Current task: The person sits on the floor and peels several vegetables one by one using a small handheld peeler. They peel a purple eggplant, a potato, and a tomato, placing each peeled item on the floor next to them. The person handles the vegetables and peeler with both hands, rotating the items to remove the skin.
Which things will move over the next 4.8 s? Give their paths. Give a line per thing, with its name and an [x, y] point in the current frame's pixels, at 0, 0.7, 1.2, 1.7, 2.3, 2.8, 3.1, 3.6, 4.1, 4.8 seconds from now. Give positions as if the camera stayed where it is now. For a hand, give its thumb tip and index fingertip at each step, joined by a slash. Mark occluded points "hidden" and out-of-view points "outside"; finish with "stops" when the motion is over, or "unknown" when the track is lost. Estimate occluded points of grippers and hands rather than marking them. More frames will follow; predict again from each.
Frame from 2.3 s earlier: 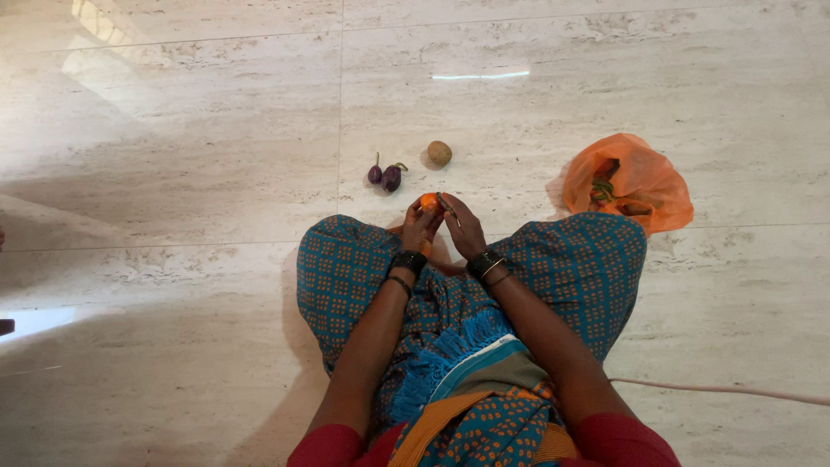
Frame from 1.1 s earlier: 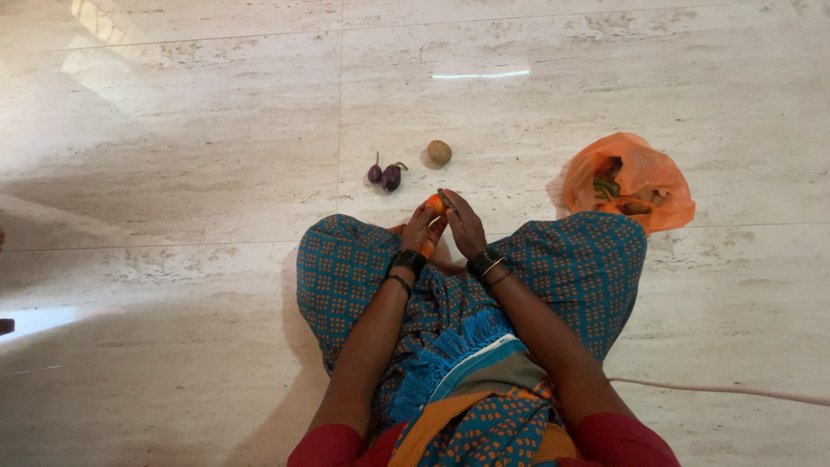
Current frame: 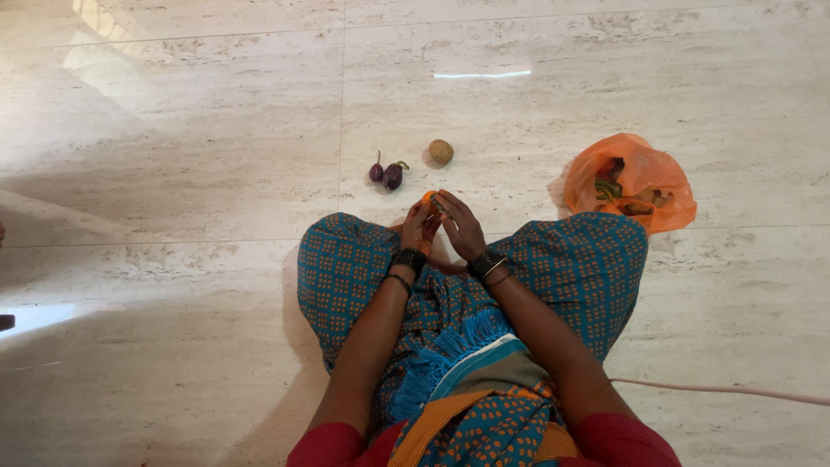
left hand: [424, 201]/[427, 197] [422, 200]/[430, 195] [426, 203]/[431, 195] [431, 206]/[432, 196] [432, 208]/[429, 199] [427, 205]/[429, 197] [429, 205]/[428, 202] [433, 206]/[435, 195] [419, 202]/[433, 198] [417, 198]/[444, 208]

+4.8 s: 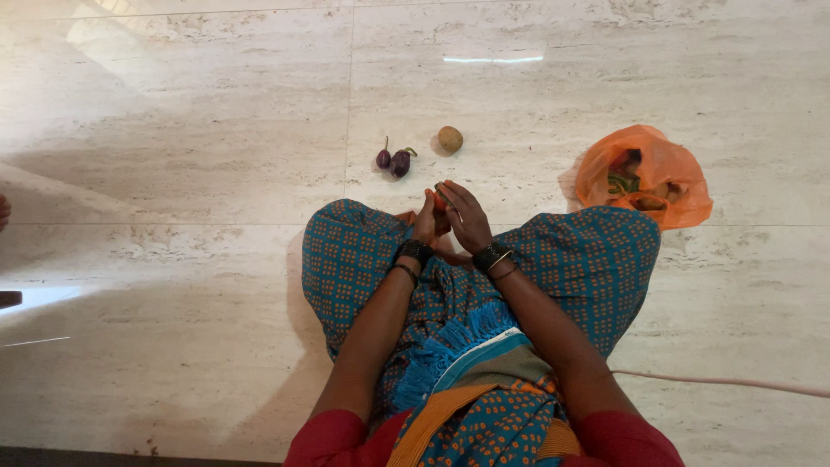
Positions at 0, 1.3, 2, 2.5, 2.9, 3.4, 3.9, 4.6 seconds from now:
left hand: [426, 185]/[453, 196] [426, 186]/[451, 193] [426, 188]/[438, 181] [431, 191]/[431, 181] [436, 193]/[433, 178] [440, 195]/[433, 183] [434, 192]/[431, 181] [440, 196]/[433, 180]

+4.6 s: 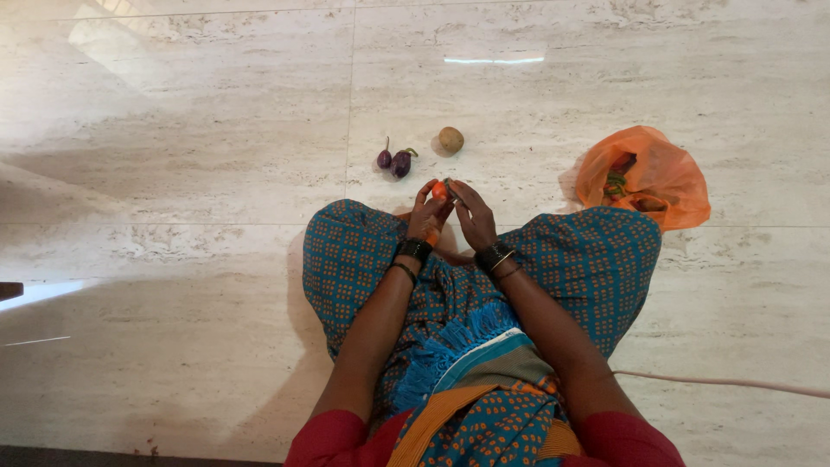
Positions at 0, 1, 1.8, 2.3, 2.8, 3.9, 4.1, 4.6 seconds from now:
red-orange tomato: [440, 192] [451, 196] [441, 191] [443, 191] [443, 190] [462, 185] [485, 160] [504, 151]
small greenish handheld peeler: [451, 187] [455, 188] [451, 191] [451, 188] [447, 185] [474, 180] [496, 154] [514, 147]
left hand: [441, 197]/[434, 182] [450, 197]/[442, 185] [441, 188]/[433, 186] [443, 189]/[435, 181] [440, 186]/[436, 183] [435, 190]/[449, 185] stops
right hand: [458, 204]/[453, 184] [461, 199]/[456, 182] [458, 200]/[453, 185] [459, 198]/[453, 183] [458, 202]/[450, 186] [459, 188]/[471, 170] [479, 165]/[496, 148] [509, 139]/[519, 134]

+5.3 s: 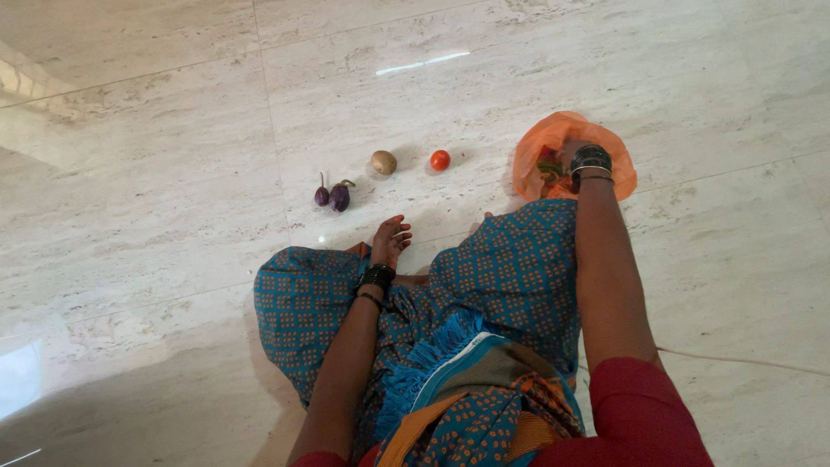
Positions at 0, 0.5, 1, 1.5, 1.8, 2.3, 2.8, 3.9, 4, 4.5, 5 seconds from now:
red-orange tomato: hidden hidden hidden hidden [483, 152] [393, 223] [396, 222] [391, 222] [384, 227] [393, 229] [384, 220]
small greenish handheld peeler: hidden hidden hidden hidden [495, 148] [400, 210] [419, 204] hidden hidden [387, 214] [382, 214]
left hand: [394, 218]/[401, 214] [396, 220]/[401, 217] [397, 219]/[401, 215] [399, 221]/[401, 215] [399, 220]/[402, 215] [375, 213]/[404, 219] [379, 213]/[399, 214] [375, 213]/[397, 211] [368, 216]/[388, 209] stops
right hand: [556, 151]/[558, 144] [532, 129]/[532, 127] [531, 155]/[541, 138] [529, 154]/[546, 136] [472, 161]/[489, 142] [397, 211]/[401, 211] [415, 207]/[414, 197] [392, 216]/[386, 207] [383, 227]/[377, 214] [397, 213]/[388, 215] [386, 220]/[378, 205]

